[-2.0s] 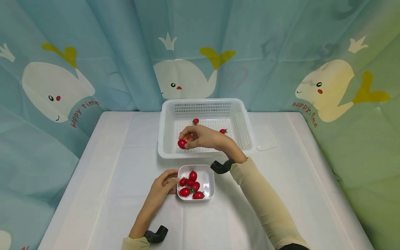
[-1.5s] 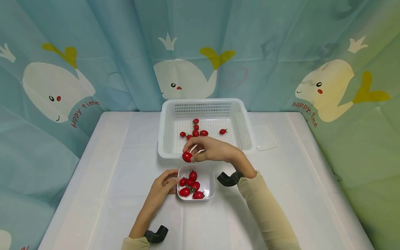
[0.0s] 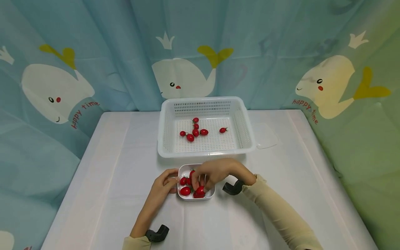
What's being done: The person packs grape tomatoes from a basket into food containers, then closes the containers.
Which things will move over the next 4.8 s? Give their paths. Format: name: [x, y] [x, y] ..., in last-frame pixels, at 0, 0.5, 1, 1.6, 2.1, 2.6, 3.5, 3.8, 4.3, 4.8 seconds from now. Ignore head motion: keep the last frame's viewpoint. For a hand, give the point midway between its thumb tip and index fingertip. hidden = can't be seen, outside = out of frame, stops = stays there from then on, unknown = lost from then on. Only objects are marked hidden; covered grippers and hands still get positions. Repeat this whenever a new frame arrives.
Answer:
red grape tomato: [200, 190] [202, 191] [207, 187] stops
right hand: [201, 190] [201, 194] [201, 190] [203, 176] [197, 145] [196, 127] [196, 131] stops

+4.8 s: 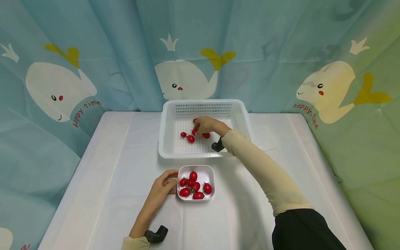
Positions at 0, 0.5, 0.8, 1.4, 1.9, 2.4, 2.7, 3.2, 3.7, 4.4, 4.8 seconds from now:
red grape tomato: [194, 132] [190, 126] [191, 128] [194, 154] [196, 173] [194, 183] [194, 185] [194, 186] [192, 195] stops
right hand: [195, 133] [190, 128] [192, 130] [195, 155] [198, 174] [195, 183] [194, 187] [194, 188] [196, 184] [210, 149] [220, 124]

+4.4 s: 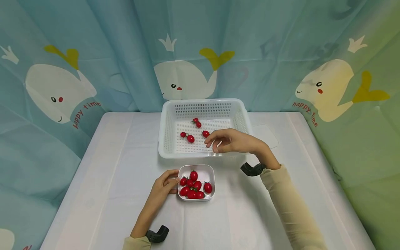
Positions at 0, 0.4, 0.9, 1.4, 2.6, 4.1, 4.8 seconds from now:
red grape tomato: [223, 132] [223, 132] [223, 132] [222, 132] [218, 132] [213, 140] [209, 167]
right hand: [210, 148] [220, 124] [225, 126] [223, 131] [219, 133] [215, 143] [210, 169]

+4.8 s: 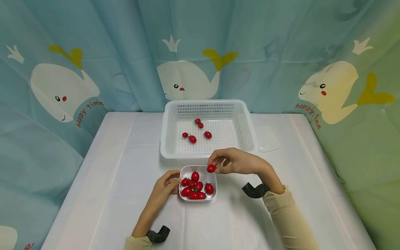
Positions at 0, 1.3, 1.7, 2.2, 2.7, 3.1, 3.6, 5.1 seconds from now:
red grape tomato: [211, 168] [193, 186] stops
right hand: [212, 170] [194, 188] [194, 188] [196, 185] [195, 170] [199, 152] [198, 130] [201, 124]

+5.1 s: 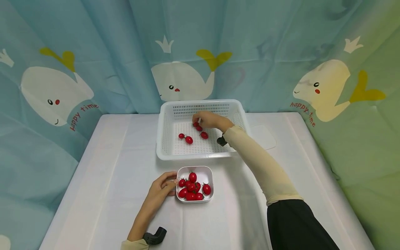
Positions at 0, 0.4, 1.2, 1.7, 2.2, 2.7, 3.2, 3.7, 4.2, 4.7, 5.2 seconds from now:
red grape tomato: [196, 124] [198, 125] [198, 123] [199, 120] [201, 118] [200, 126] [198, 147] [194, 167] [196, 185] [197, 188] [197, 188]
right hand: [197, 125] [198, 125] [198, 125] [199, 122] [200, 118] [200, 124] [197, 145] [193, 166] [192, 184] [193, 188] [194, 190]

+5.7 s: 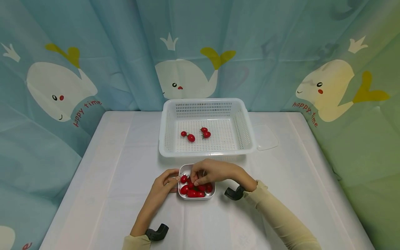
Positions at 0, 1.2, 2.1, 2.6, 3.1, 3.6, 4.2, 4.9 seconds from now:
right hand: [194, 186] [193, 150] [182, 129] [181, 132] [181, 135] [180, 135] [178, 133] [179, 131]

